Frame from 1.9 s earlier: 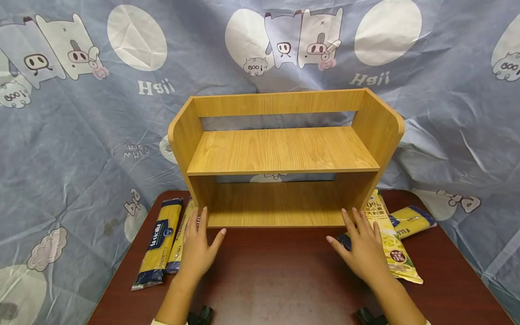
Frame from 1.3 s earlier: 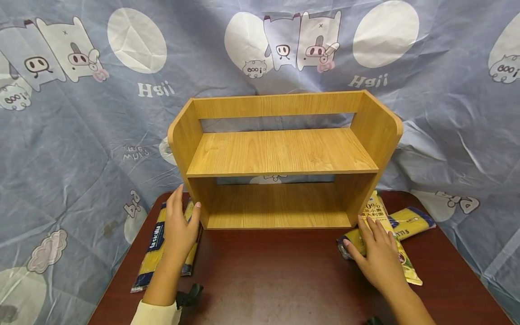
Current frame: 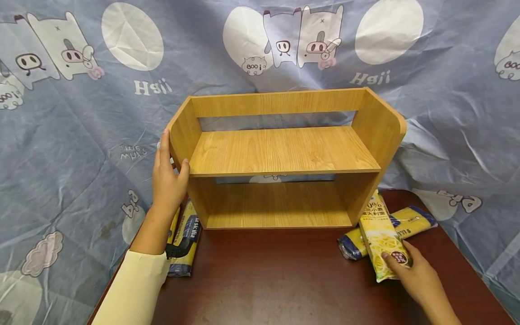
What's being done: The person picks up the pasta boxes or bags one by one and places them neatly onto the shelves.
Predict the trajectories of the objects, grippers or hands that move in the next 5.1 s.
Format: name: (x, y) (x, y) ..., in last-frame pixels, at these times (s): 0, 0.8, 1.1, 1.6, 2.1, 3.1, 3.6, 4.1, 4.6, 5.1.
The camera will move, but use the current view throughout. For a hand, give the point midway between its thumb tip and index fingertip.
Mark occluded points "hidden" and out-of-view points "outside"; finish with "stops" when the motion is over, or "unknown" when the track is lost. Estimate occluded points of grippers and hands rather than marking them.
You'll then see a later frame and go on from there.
yellow pasta bag with Chinese text: (382, 234) (382, 235) (382, 234) (383, 234) (388, 230) (398, 216) (405, 206) (414, 194) (418, 182) (426, 168)
right hand: (404, 246) (403, 247) (401, 246) (402, 248) (406, 246) (419, 236) (428, 228) (438, 216) (445, 205) (454, 193)

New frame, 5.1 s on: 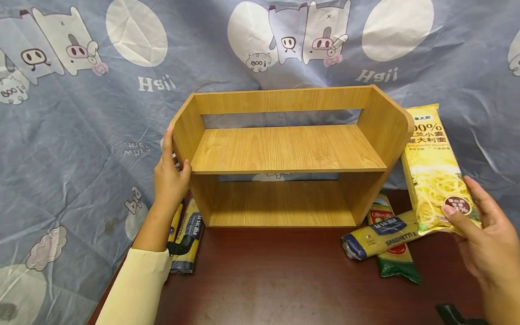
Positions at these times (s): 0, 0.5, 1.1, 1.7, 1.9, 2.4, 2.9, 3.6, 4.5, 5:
yellow pasta bag with Chinese text: (435, 168) (443, 153) (447, 142) (423, 149) (413, 154) (390, 166) (376, 174) (371, 172) (370, 173) (368, 167)
right hand: (463, 194) (472, 184) (478, 179) (458, 184) (450, 188) (426, 193) (411, 198) (405, 195) (398, 216) (392, 206)

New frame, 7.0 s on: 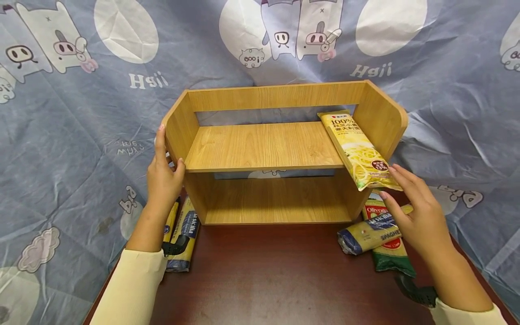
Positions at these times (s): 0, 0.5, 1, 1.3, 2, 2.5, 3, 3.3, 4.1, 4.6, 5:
blue and yellow La Sicilia spaghetti bag: (386, 227) (386, 227) (386, 227) (386, 227) (386, 227) (386, 227) (384, 224) (381, 221) (375, 215) stops
right hand: (392, 182) (409, 194) (401, 213) (398, 220) (394, 236) (395, 237) (393, 233) (391, 227) (374, 219) (378, 218) (378, 217)

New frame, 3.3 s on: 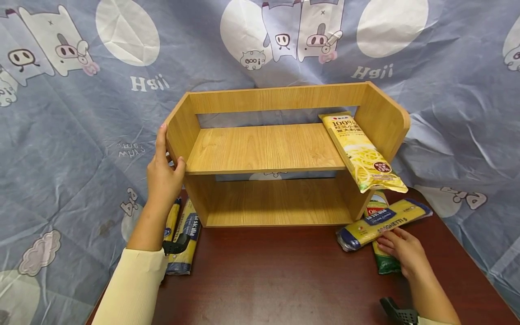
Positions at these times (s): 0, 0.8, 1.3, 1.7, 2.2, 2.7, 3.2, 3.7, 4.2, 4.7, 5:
blue and yellow La Sicilia spaghetti bag: (384, 224) (378, 218) (377, 217) (374, 217) (376, 215) (378, 212) (381, 212) (384, 214) (391, 211) (402, 210) (412, 206)
right hand: (394, 229) (377, 221) (380, 220) (381, 219) (385, 218) (386, 215) (391, 214) (398, 213) (406, 212) (420, 209) (431, 208)

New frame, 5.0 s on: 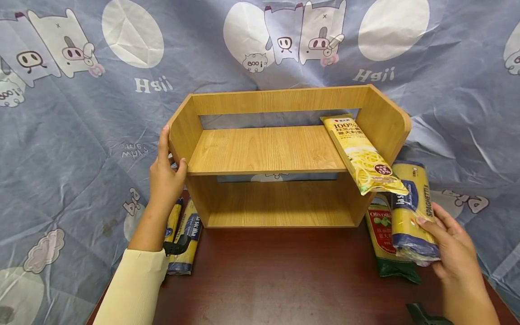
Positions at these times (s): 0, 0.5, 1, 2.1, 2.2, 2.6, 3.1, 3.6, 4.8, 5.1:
blue and yellow La Sicilia spaghetti bag: (413, 209) (426, 203) (436, 197) (452, 175) (449, 172) (425, 169) (388, 175) (356, 178) (318, 174) (316, 170)
right hand: (432, 211) (449, 206) (460, 203) (477, 181) (476, 181) (453, 180) (417, 182) (382, 180) (336, 169) (333, 165)

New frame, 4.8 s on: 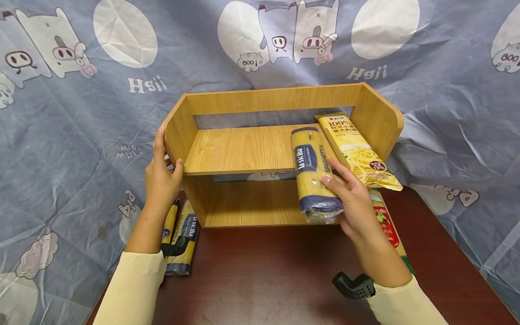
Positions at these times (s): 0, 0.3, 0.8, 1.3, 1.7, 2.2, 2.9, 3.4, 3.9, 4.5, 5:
blue and yellow La Sicilia spaghetti bag: (314, 172) (312, 167) (310, 170) (309, 168) (310, 168) (314, 162) (319, 151) stops
left hand: (176, 145) (175, 145) (176, 144) (176, 144) (176, 144) (176, 145) (177, 145) (176, 145) (175, 146) (183, 153) (184, 153)
right hand: (332, 166) (329, 163) (324, 170) (318, 194) (305, 204) (315, 196) (331, 177) (332, 178) (358, 181) (407, 179) (420, 194)

